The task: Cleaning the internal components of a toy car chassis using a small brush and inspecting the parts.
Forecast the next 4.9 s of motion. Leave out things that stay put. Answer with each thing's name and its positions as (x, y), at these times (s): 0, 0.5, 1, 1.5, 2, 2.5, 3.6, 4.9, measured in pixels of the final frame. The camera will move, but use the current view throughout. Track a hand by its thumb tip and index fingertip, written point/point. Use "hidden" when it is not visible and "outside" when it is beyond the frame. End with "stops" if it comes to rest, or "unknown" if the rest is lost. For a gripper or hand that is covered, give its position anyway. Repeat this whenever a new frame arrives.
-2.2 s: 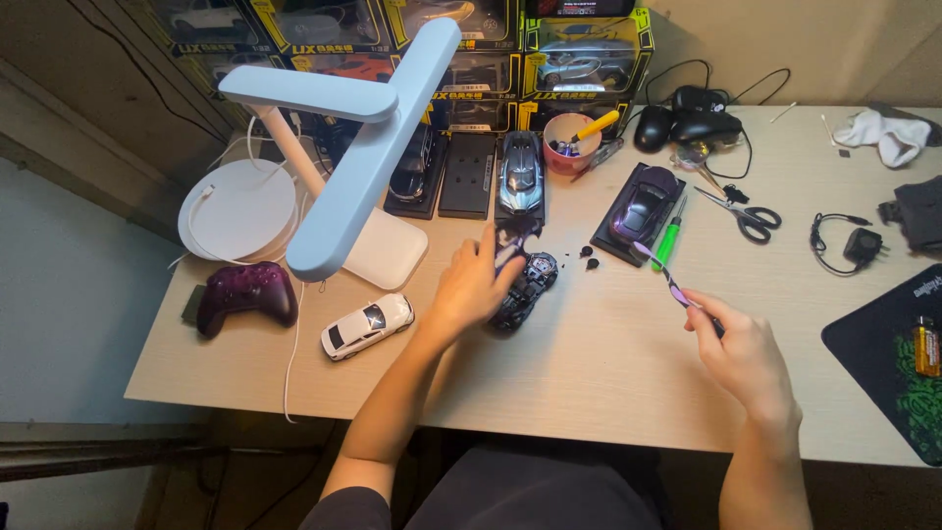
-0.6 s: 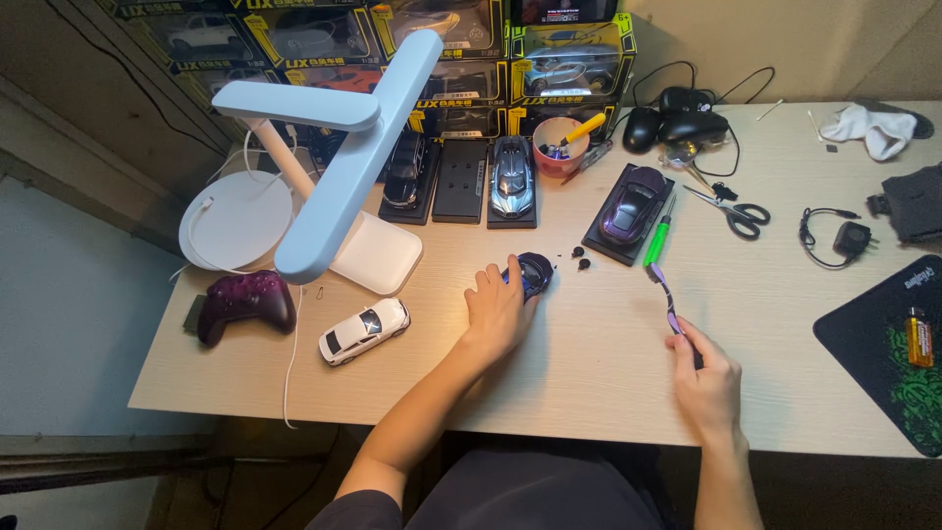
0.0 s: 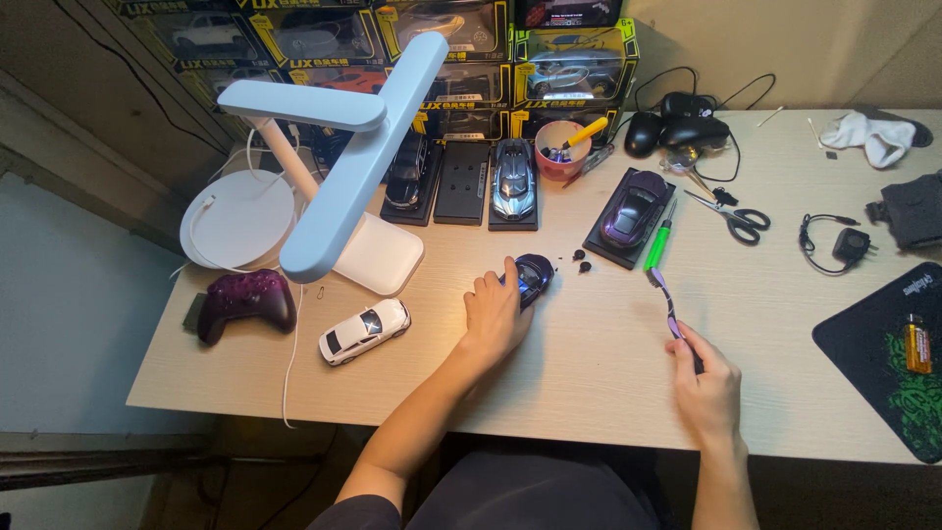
dark blue toy car with black chassis: (525, 281) (524, 283) (523, 285) (512, 269) (508, 271) (508, 279) (508, 271) (503, 268)
purple and black toothbrush: (673, 321) (669, 323) (654, 324) (625, 314) (613, 305) (610, 318) stops
left hand: (532, 308)/(508, 259) (540, 313)/(503, 262) (532, 308)/(504, 264) (499, 249)/(534, 264) (494, 254)/(530, 264) (501, 263)/(532, 264) (479, 253)/(511, 247) (496, 262)/(506, 256)
right hand: (681, 344)/(678, 326) (679, 346)/(676, 327) (666, 347)/(667, 327) (642, 335)/(636, 316) (640, 321)/(638, 306) (519, 283)/(529, 251) (553, 263)/(551, 253) (497, 326)/(500, 275)

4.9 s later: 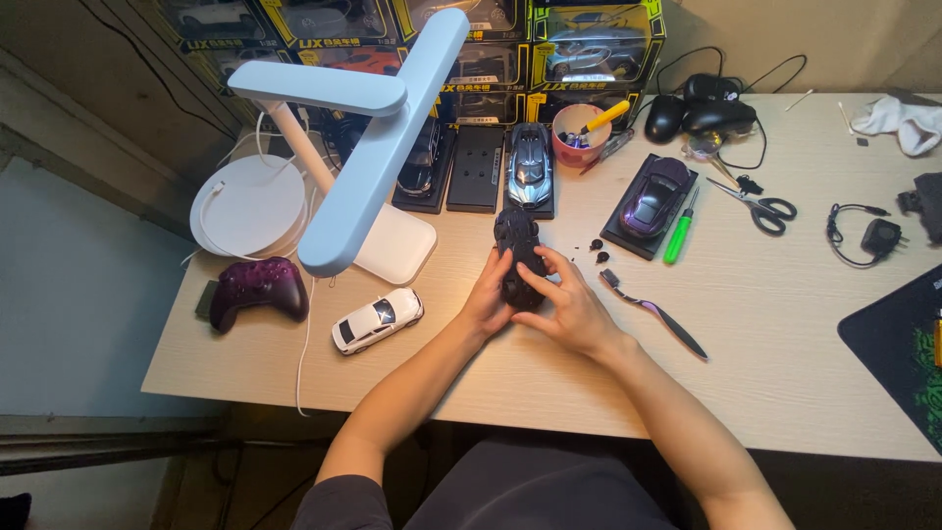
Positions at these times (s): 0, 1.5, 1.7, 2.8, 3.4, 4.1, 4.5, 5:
dark blue toy car with black chassis: (520, 258) (540, 276) (545, 284) (549, 293) stops
left hand: (512, 251)/(523, 246) (524, 250)/(558, 252) (537, 259)/(561, 254) (540, 267)/(564, 262) stops
right hand: (514, 317)/(517, 265) (579, 244)/(571, 242) stops

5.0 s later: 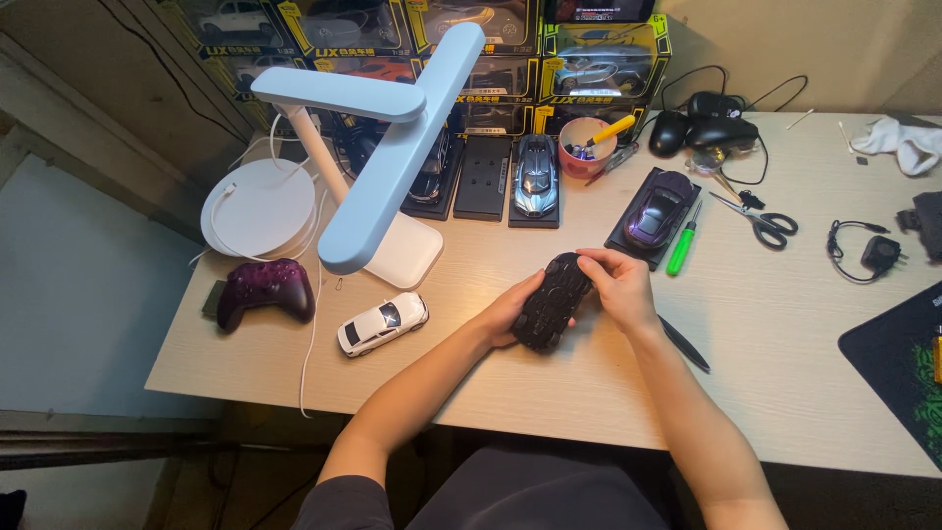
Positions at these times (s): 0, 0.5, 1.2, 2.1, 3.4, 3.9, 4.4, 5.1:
dark blue toy car with black chassis: (552, 302) (541, 286) (556, 300) (541, 286) (525, 273) stops
left hand: (547, 271)/(574, 276) (526, 253)/(565, 274) (550, 277)/(571, 274) (528, 257)/(562, 271) (516, 260)/(542, 257) (504, 250)/(539, 250) (501, 247)/(540, 251) (505, 253)/(529, 246)
right hand: (579, 258)/(578, 249) (598, 247)/(593, 245) (587, 255)/(590, 259) (595, 256)/(594, 260) (580, 260)/(574, 264) (641, 238)/(639, 238) (609, 255)/(611, 251) (550, 290)/(548, 278)

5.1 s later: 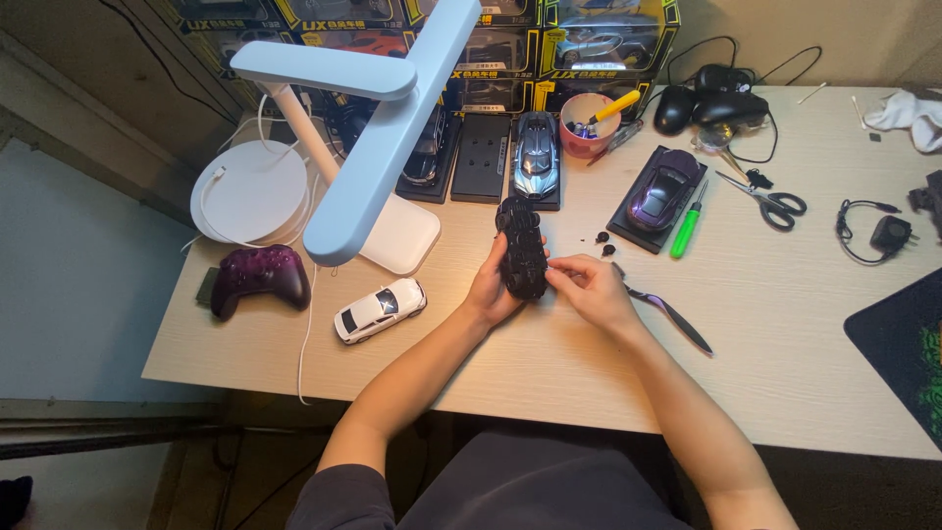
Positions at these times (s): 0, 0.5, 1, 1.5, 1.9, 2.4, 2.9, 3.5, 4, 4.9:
left hand: (503, 236)/(528, 228) (524, 254)/(516, 215) (526, 253)/(517, 215) (529, 256)/(519, 225) (529, 271)/(526, 237) (519, 257)/(518, 238) (507, 236)/(525, 232) (498, 235)/(540, 237) (494, 234)/(539, 241) (510, 237)/(510, 236)
right hand: (549, 274)/(547, 262) (548, 277)/(547, 265) (555, 271)/(555, 262) (548, 275)/(550, 267) (572, 260)/(565, 253) (543, 285)/(549, 260) (546, 285)/(543, 273) (550, 281)/(546, 270) (548, 285)/(542, 276) (545, 272)/(555, 258)

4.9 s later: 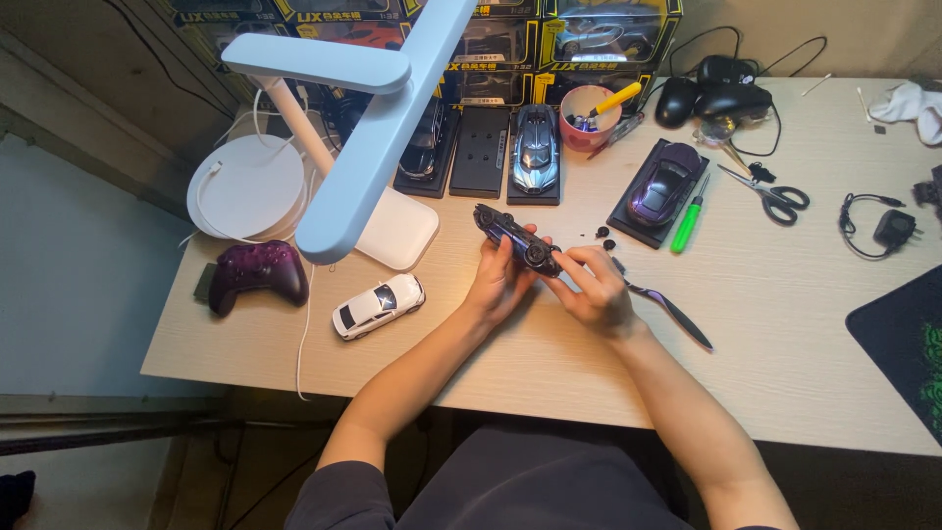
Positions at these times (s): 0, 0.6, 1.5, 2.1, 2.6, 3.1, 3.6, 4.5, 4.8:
dark blue toy car with black chassis: (517, 241) (512, 244) (522, 231) (526, 232) (532, 233) (512, 242) (520, 246) (545, 260) (547, 261)
left hand: (509, 232)/(509, 231) (523, 256)/(511, 224) (522, 239)/(510, 216) (522, 238)/(521, 221) (521, 237)/(537, 219) (528, 248)/(529, 230) (525, 257)/(546, 237) (546, 281)/(547, 242) (551, 290)/(552, 242)
right hand: (544, 267)/(554, 253) (542, 273)/(553, 277) (558, 251)/(549, 259) (556, 254)/(554, 245) (548, 262)/(562, 251) (532, 275)/(543, 263) (575, 249)/(566, 243) (571, 252)/(572, 249) (568, 256)/(570, 253)

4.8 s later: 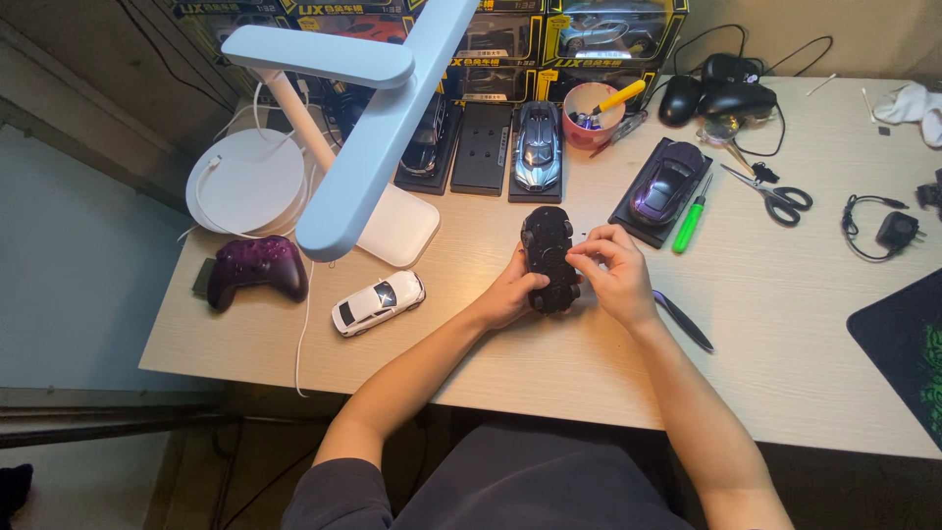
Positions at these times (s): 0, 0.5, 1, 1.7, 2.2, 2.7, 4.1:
dark blue toy car with black chassis: (549, 259) (550, 260) (547, 262) (550, 263) (538, 252) (533, 248) (539, 258)
left hand: (553, 288)/(554, 240) (548, 285)/(551, 244) (547, 272)/(552, 245) (550, 274)/(555, 247) (545, 261)/(545, 239) (535, 249)/(537, 238) (500, 228)/(549, 232)
right hand: (569, 254)/(572, 251) (569, 257)/(576, 243) (564, 256)/(570, 248) (568, 251)/(571, 249) (633, 216)/(631, 214) (624, 231)/(625, 229) (532, 244)/(543, 245)

